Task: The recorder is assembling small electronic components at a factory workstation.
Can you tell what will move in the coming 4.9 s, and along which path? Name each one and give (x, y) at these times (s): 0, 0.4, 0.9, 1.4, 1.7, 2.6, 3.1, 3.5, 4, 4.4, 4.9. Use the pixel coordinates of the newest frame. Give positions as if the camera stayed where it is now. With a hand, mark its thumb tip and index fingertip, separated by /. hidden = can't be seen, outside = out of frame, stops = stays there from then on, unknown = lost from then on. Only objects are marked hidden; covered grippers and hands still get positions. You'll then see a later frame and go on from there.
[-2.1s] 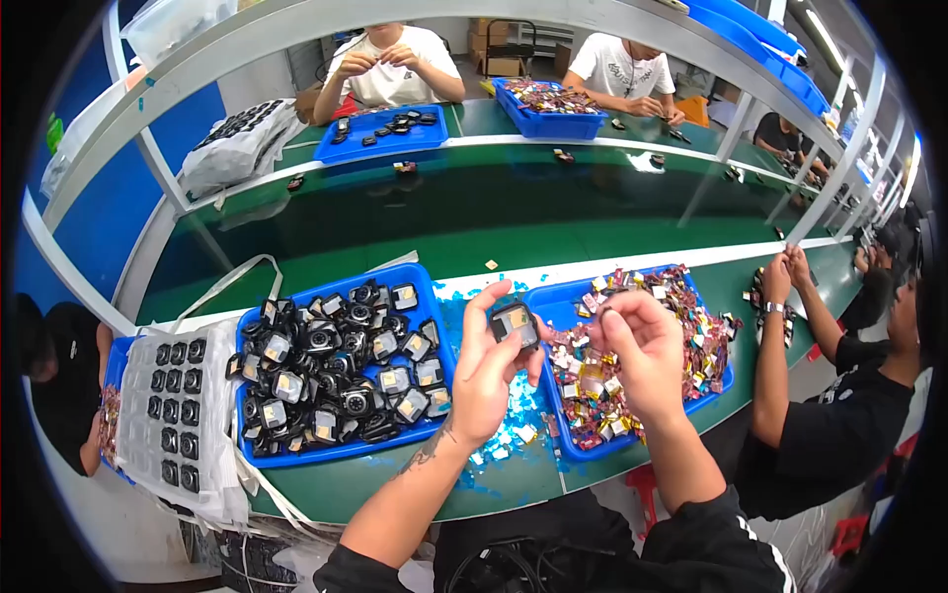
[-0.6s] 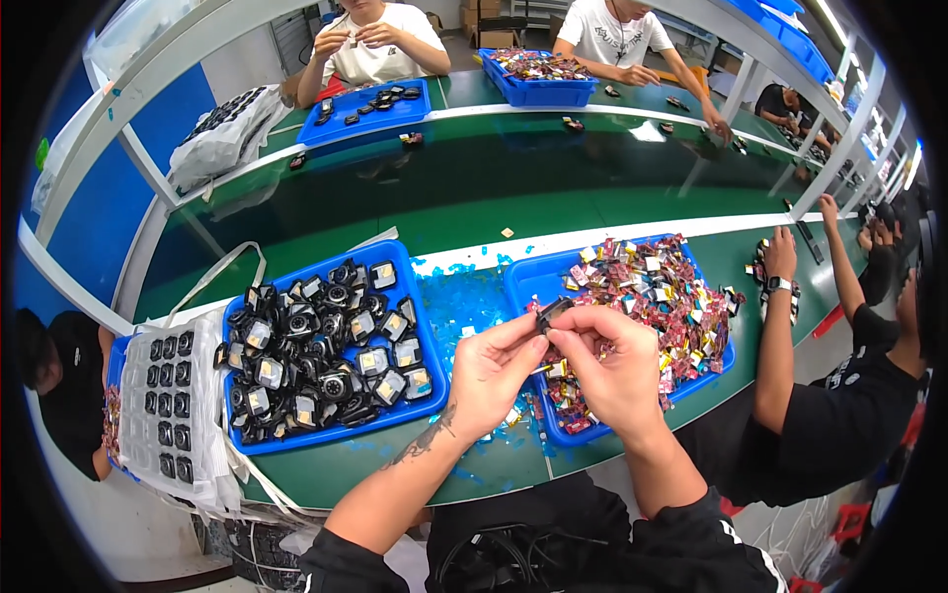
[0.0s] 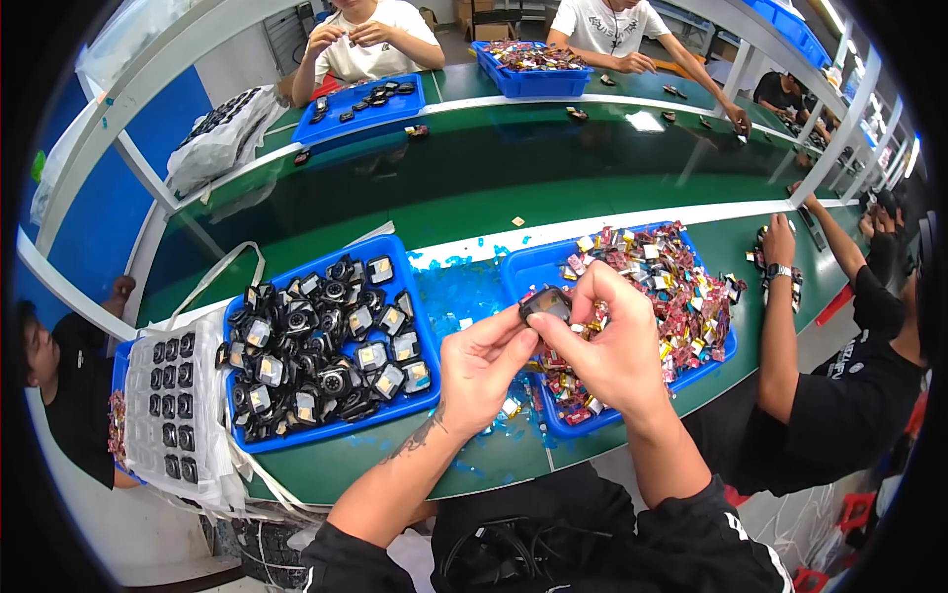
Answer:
black square watch casing: (545, 307) (576, 302) (527, 319) (493, 344) (488, 319) (438, 324) (506, 204) (578, 199) stops
black square watch casing: hidden hidden hidden hidden hidden hidden hidden (400, 308) (429, 302) (485, 342) (471, 327)
pink circuit board with battery: hidden (591, 341) (554, 363) (502, 340) (503, 319) (406, 328) (499, 198) (515, 202) stops
pink circuit board with battery: hidden hidden hidden hidden hidden hidden hidden hidden (578, 266) (514, 327) (513, 334)
left hand: (532, 333)/(539, 300) (526, 318)/(528, 284) (520, 347)/(535, 314) (520, 367)/(523, 354) (519, 360)/(525, 329) (491, 331)/(471, 276) (403, 330)/(384, 307) (396, 308)/(387, 298) (460, 332)/(468, 295) (515, 361)/(520, 336) (506, 361)/(502, 341)
right hand: (544, 318)/(589, 319) (555, 315)/(583, 312) (564, 348)/(561, 334) (548, 353)/(550, 334) (538, 346)/(548, 313) (527, 308)/(523, 258) (512, 216)/(524, 192) (566, 241)/(565, 238) (573, 272)/(571, 259) (516, 321)/(514, 317) (509, 352)/(507, 340)

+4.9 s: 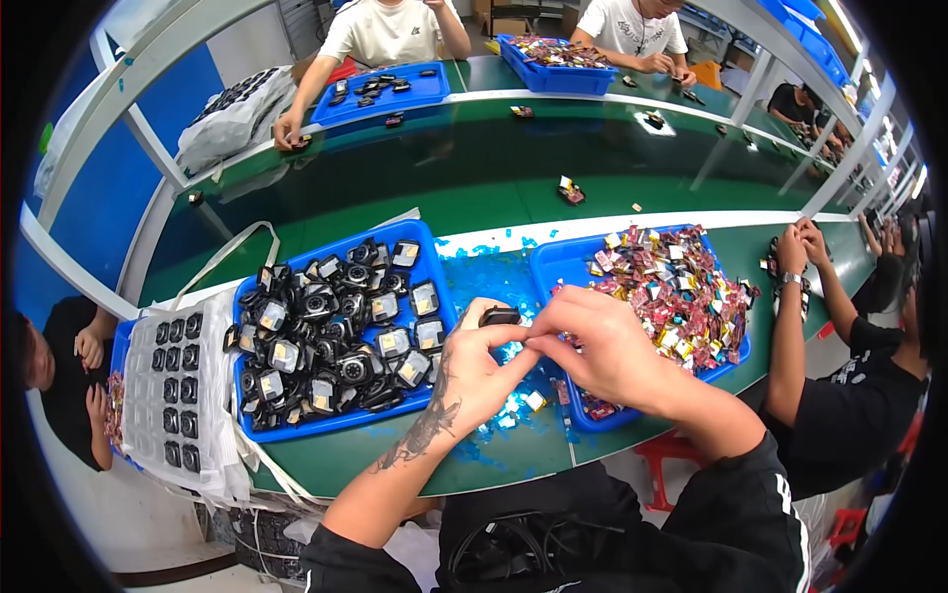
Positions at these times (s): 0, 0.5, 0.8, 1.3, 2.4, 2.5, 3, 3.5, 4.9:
black square watch casing: (501, 317) (507, 330) (482, 308) (503, 302) (535, 312) (539, 314) (552, 342) (504, 290) (524, 324)
pink circuit board with battery: (543, 326) (542, 332) (525, 315) (524, 346) hidden hidden (532, 375) (517, 323) (549, 340)
left hand: (535, 353)/(531, 333) (533, 353)/(530, 338) (526, 327)/(525, 322) (505, 316)/(489, 258) (527, 337)/(537, 297) (528, 338)/(541, 301) (534, 346)/(557, 322) (489, 300)/(488, 261) (532, 348)/(537, 339)
right hand: (541, 344)/(540, 332) (543, 319)/(544, 330) (554, 319)/(550, 307) (545, 329)/(532, 310) (543, 329)/(550, 322) (550, 331)/(563, 325) (549, 307)/(542, 306) (551, 300)/(547, 294) (554, 345)/(557, 322)

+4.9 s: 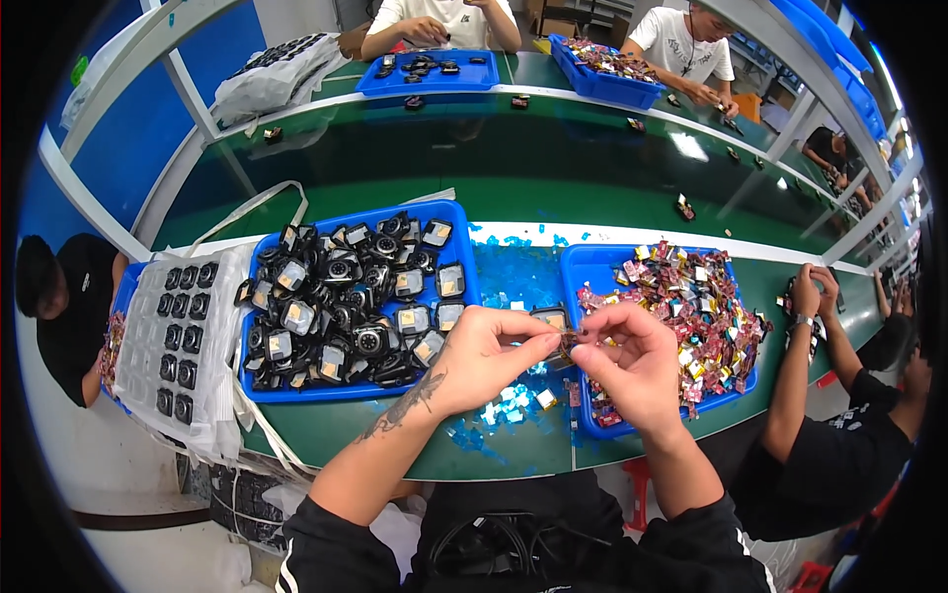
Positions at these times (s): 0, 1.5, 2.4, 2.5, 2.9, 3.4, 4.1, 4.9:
black square watch casing: (548, 322) (544, 312) (454, 254) (502, 204) (568, 205) stops
black square watch casing: hidden hidden hidden hidden hidden (492, 277) (513, 306) (558, 346)
pink circuit board with battery: (570, 341) (557, 320) (456, 272) (502, 216) (569, 206) stops
pink circuit board with battery: hidden hidden hidden hidden hidden hidden (577, 323) (598, 328)
left hand: (554, 346)/(559, 338) (554, 336)/(566, 290) (487, 272)/(486, 240) (459, 267)/(461, 239) (459, 289)/(450, 274) (496, 275)/(486, 265) (525, 301)/(530, 277) (596, 352)/(584, 346)
right hand: (577, 346)/(584, 324) (566, 331)/(586, 282) (546, 252)/(547, 208) (548, 211)/(557, 181) (573, 196)/(586, 198) (605, 301)/(615, 291) (583, 329)/(578, 318) (614, 308)/(609, 292)

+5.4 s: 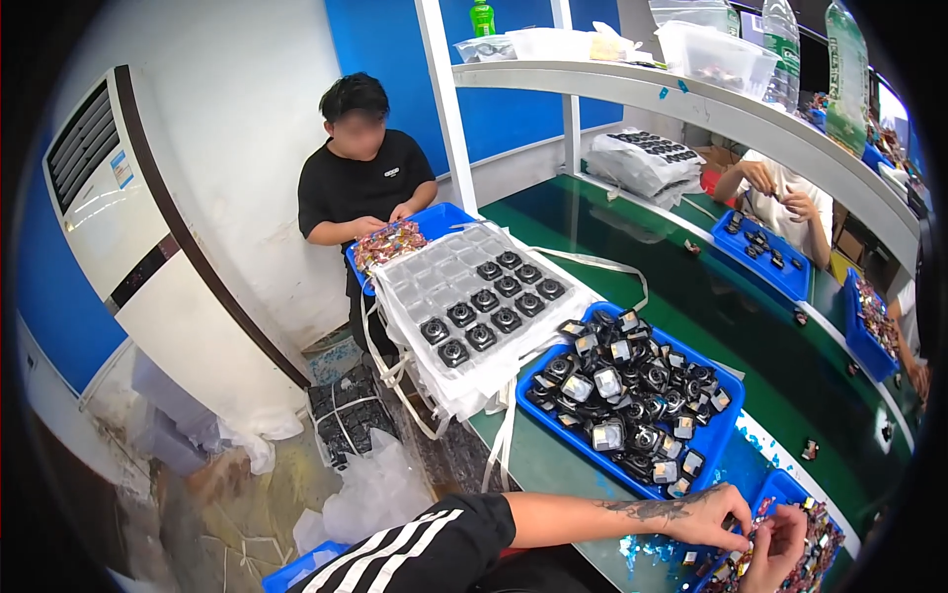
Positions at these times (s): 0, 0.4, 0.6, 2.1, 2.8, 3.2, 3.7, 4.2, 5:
black square watch casing: (732, 523) (715, 525) (713, 518) (745, 513) (749, 486) (762, 505) (763, 503) (761, 512) (762, 504)
left hand: (737, 547)/(737, 537) (725, 544)/(726, 538) (722, 539)/(723, 534) (744, 502)/(759, 497) (737, 489)/(739, 477) (737, 521)/(754, 502) (734, 519)/(750, 501) (732, 522)/(747, 507) (726, 516)/(754, 509)
right hand: (764, 526)/(778, 510) (741, 534)/(748, 533) (741, 526)/(751, 526) (722, 534)/(729, 526) (741, 527)/(755, 512) (754, 520)/(761, 514) (751, 520)/(758, 513) (749, 521)/(766, 533) (752, 528)/(763, 518)

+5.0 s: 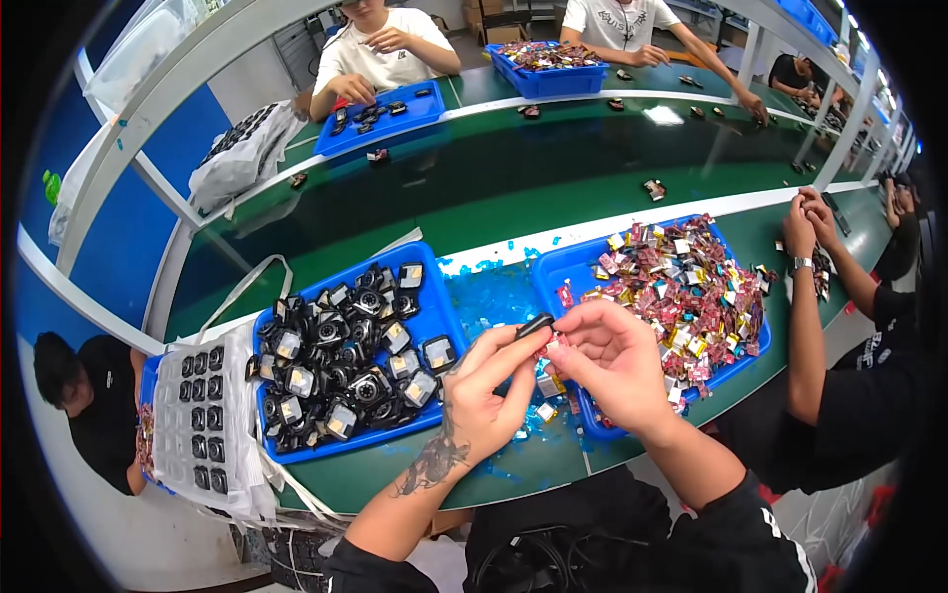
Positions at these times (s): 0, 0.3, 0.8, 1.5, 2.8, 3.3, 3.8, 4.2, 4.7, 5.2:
black square watch casing: (535, 326) (537, 345) (544, 343) (529, 344) (525, 213) stops
black square watch casing: hidden hidden hidden hidden (472, 321) (483, 328) (516, 328) (521, 342) (512, 339) (511, 331)
pink circuit board with battery: (555, 347) (556, 372) (555, 357) (517, 354) (518, 214) stops
pink circuit board with battery: hidden hidden hidden hidden hidden hidden (565, 331) (553, 348) (552, 356) (558, 358)
left hand: (523, 363)/(540, 331) (531, 372)/(541, 347) (549, 370)/(553, 343) (535, 357)/(530, 311) (480, 319)/(462, 306) (495, 332)/(493, 302) (545, 345)/(554, 346) (555, 376)/(555, 366) (548, 371)/(546, 354) (548, 361)/(544, 348)
right hand: (555, 352)/(560, 327) (567, 360)/(567, 355) (564, 366)/(578, 345) (550, 351)/(556, 310) (609, 276)/(617, 256) (595, 287)/(588, 281) (576, 337)/(572, 315) (552, 355)/(545, 333) (554, 350)/(560, 343) (571, 343)/(574, 329)

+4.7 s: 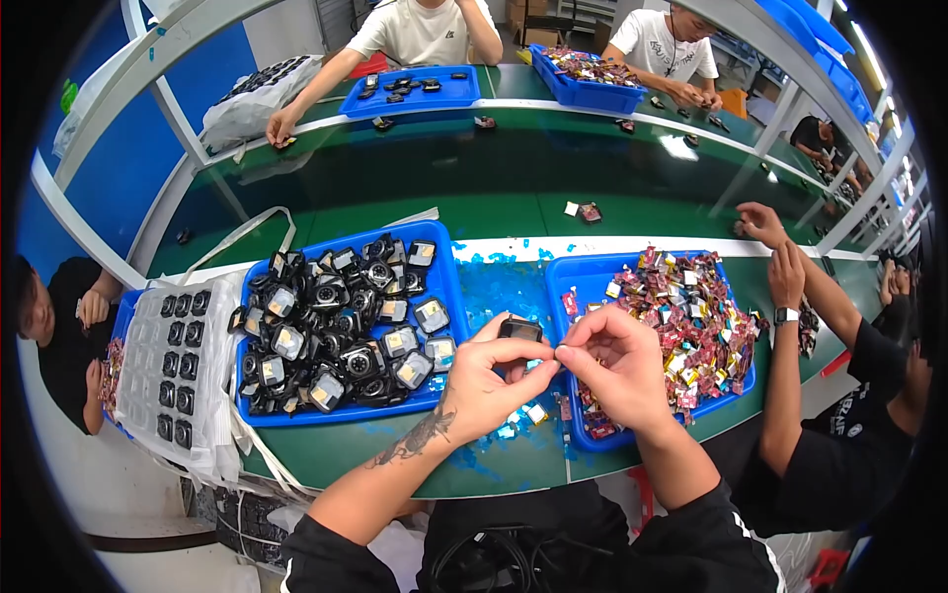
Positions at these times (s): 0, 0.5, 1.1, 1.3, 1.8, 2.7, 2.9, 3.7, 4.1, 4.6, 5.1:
black square watch casing: (520, 332) (519, 324) (506, 322) (520, 329) (544, 327) (556, 327) (554, 331) (560, 335) (554, 326) (549, 359) (560, 345)
pink circuit board with battery: (557, 356) (562, 358) (552, 359) (555, 348) (547, 357) hidden hidden (558, 371) (565, 362) (571, 368) (577, 346)
left hand: (550, 370)/(551, 353) (550, 360)/(548, 347) (546, 350)/(545, 344) (548, 358)/(549, 354) (538, 354)/(537, 291) (546, 355)/(556, 314) (546, 357)/(552, 316) (541, 353)/(552, 315) (534, 357)/(557, 328) (556, 376)/(561, 363) (555, 369)/(565, 326)
right hand: (561, 350)/(568, 344) (579, 346)/(586, 333) (572, 361)/(574, 355) (565, 352)/(551, 327) (564, 350)/(564, 337) (561, 346)/(565, 337) (563, 349)/(566, 342) (560, 349)/(593, 343) (575, 367)/(575, 353) (581, 367)/(583, 361) (573, 364)/(596, 328)

